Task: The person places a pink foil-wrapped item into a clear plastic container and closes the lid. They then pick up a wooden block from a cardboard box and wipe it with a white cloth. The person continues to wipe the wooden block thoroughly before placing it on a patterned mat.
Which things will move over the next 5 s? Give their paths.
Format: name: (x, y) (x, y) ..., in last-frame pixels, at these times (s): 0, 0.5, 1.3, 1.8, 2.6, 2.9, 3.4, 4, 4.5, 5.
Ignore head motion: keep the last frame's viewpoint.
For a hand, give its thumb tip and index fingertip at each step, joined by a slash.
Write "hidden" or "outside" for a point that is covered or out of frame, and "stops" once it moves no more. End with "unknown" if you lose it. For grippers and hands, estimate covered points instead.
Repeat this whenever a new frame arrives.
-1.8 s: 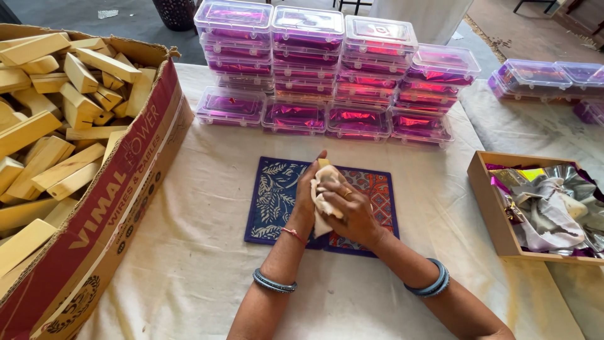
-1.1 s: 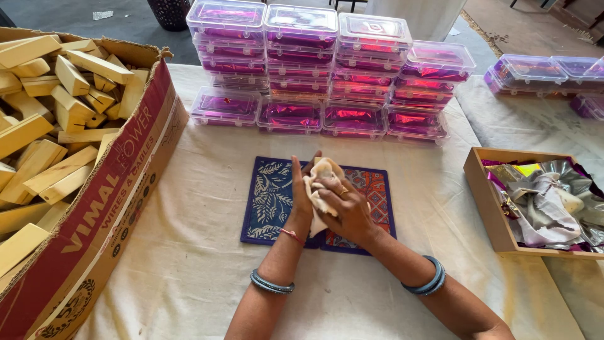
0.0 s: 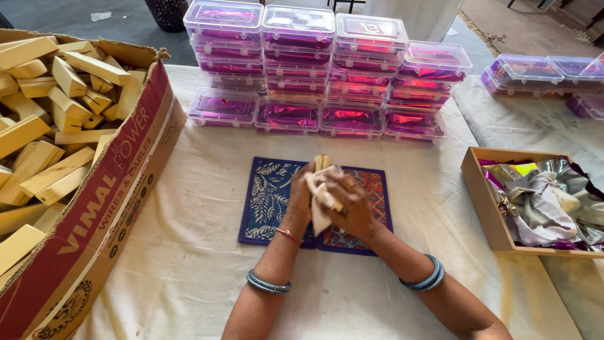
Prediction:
light wooden block: (320, 172) (327, 177) (330, 185) (315, 174) (309, 176) (324, 183) (312, 176) (320, 175) (333, 192) (332, 198)
white wiping cloth: (324, 195) (334, 185) (357, 176) (317, 204) (324, 206) (344, 183) (320, 203) (323, 201) (361, 179) (347, 186)
left hand: (312, 163)/(322, 161) (324, 166)/(336, 165) (326, 164)/(340, 170) (303, 159)/(319, 164) (300, 158)/(310, 153) (321, 163)/(335, 159) (304, 160)/(318, 152) (292, 157)/(324, 154) (334, 169)/(344, 181) (333, 169)/(344, 185)
right hand: (321, 198)/(325, 182) (332, 186)/(341, 175) (352, 166)/(354, 163) (315, 215)/(315, 202) (320, 205)/(328, 195) (339, 176)/(347, 166) (322, 212)/(317, 196) (319, 213)/(312, 196) (357, 162)/(359, 160) (343, 172)/(347, 175)

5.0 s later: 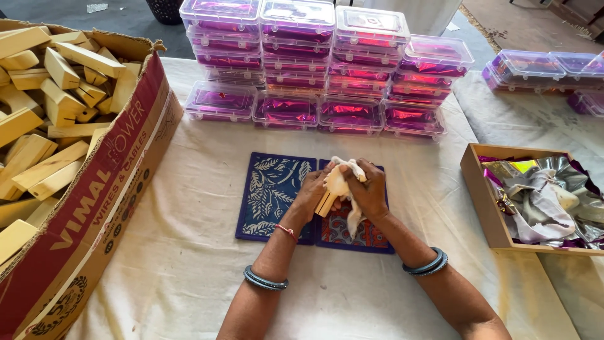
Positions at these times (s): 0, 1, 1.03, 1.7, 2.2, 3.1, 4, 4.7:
light wooden block: (330, 194) (307, 174) (307, 174) (335, 168) (334, 159) (331, 164) (338, 158) (334, 161)
white wiping cloth: (345, 181) (311, 195) (312, 195) (354, 170) (329, 167) (347, 178) (335, 188) (347, 177)
left hand: (332, 165)/(342, 181) (296, 155)/(306, 160) (296, 155)/(305, 160) (326, 164)/(334, 156) (307, 156)/(329, 151) (315, 159)/(326, 155) (322, 161)/(330, 151) (326, 163)/(330, 151)
right hand: (342, 168)/(346, 170) (308, 209)/(305, 189) (308, 209)/(305, 188) (355, 156)/(357, 148) (331, 190)/(326, 162) (346, 170)/(352, 144) (334, 193)/(330, 175) (343, 178)/(347, 154)

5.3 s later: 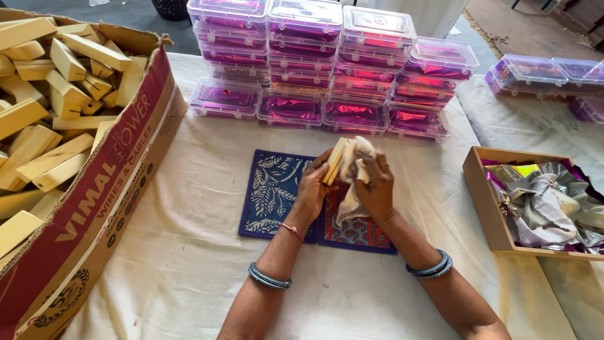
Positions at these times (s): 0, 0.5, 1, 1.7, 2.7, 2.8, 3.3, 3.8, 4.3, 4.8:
light wooden block: (337, 161) (336, 160) (331, 161) (334, 161) (349, 160) (347, 161) (340, 163) (342, 166) (338, 167) (341, 181)
white wiping cloth: (356, 173) (333, 184) (366, 176) (360, 190) (339, 188) (338, 192) (352, 180) (354, 181) (360, 180) (354, 180)
left hand: (325, 163)/(333, 150) (315, 156)/(334, 150) (321, 159)/(327, 150) (323, 159)/(331, 150) (329, 162)/(345, 159) (327, 161)/(343, 156) (332, 163)/(343, 162) (335, 167)/(343, 162) (350, 177)/(333, 145) (338, 165)/(349, 162)
right hand: (354, 169)/(355, 154) (331, 201)/(322, 188) (378, 161)/(374, 148) (361, 207)/(351, 178) (341, 198)/(336, 172) (338, 202)/(331, 179) (353, 185)/(351, 163) (353, 181)/(354, 167) (361, 178)/(362, 163) (350, 183)/(355, 165)

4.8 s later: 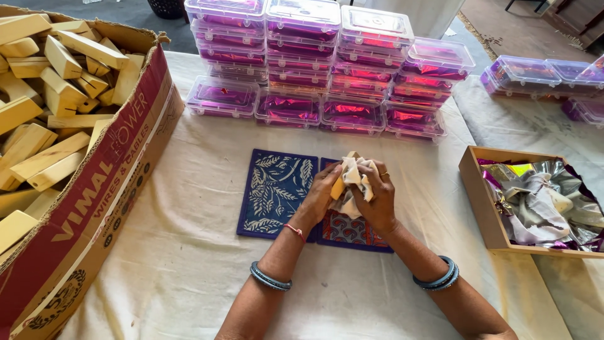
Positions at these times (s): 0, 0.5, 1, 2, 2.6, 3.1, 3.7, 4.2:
light wooden block: (341, 181) (342, 169) (340, 172) (337, 169) (343, 184) (336, 189) (338, 170) (343, 184)
white wiping cloth: (355, 180) (338, 199) (342, 194) (340, 193) (354, 185) (348, 187) (332, 203) (367, 188)
left hand: (338, 166)/(349, 163) (331, 164)/(343, 168) (332, 164)/(344, 168) (325, 162)/(340, 162) (340, 166)/(352, 168) (330, 160)/(350, 174) (312, 156)/(341, 165) (340, 167)/(350, 177)
right hand: (351, 184)/(355, 166) (337, 211)/(332, 190) (340, 200)/(340, 180) (337, 201)/(338, 181) (356, 185)/(357, 165) (346, 194)/(345, 174) (330, 214)/(328, 195) (369, 171)/(371, 163)

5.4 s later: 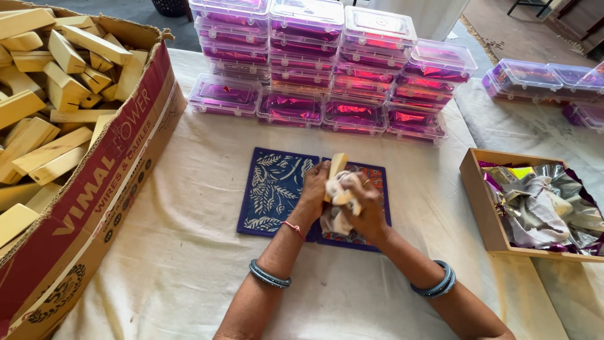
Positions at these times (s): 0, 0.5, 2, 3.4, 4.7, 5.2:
light wooden block: (336, 172) (340, 182) (330, 166) (339, 178) (340, 184) (329, 171)
white wiping cloth: (341, 196) (352, 193) (356, 192) (351, 193) (358, 186) (329, 206)
left hand: (327, 160)/(338, 165) (339, 166)/(347, 171) (321, 159)/(318, 156) (336, 167)/(344, 173) (339, 166)/(349, 181) (321, 160)/(332, 168)
right hand: (342, 201)/(341, 183) (354, 188)/(355, 172) (349, 182)/(357, 169) (350, 194)/(353, 172) (353, 184)/(358, 168) (329, 219)/(322, 196)

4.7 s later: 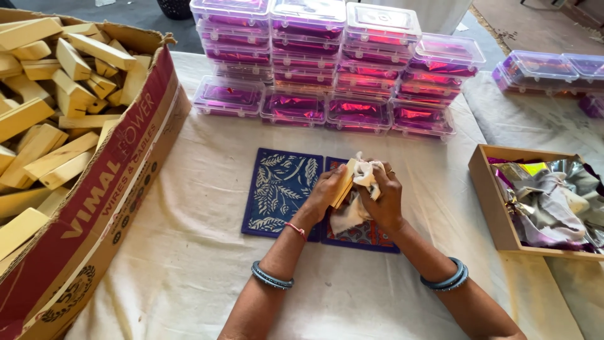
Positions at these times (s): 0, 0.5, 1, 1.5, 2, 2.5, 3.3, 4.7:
light wooden block: (343, 183) (333, 170) (331, 172) (341, 183) (337, 173) (335, 172) (340, 175) (350, 164)
white wiping cloth: (361, 185) (332, 205) (331, 213) (356, 188) (340, 203) (345, 194) (358, 193) (363, 193)
left hand: (343, 165)/(353, 180) (325, 159)/(336, 166) (323, 159)/(336, 166) (338, 164)/(350, 169) (329, 159)/(341, 167) (330, 158)/(342, 161) (325, 161)/(328, 158) (335, 165)/(342, 157)
right hand: (357, 183)/(361, 166) (333, 218)/(325, 195) (332, 224)/(324, 206) (351, 185)/(356, 170) (338, 210)/(336, 191) (339, 202)/(343, 183) (356, 193)/(361, 174) (362, 183)/(369, 166)

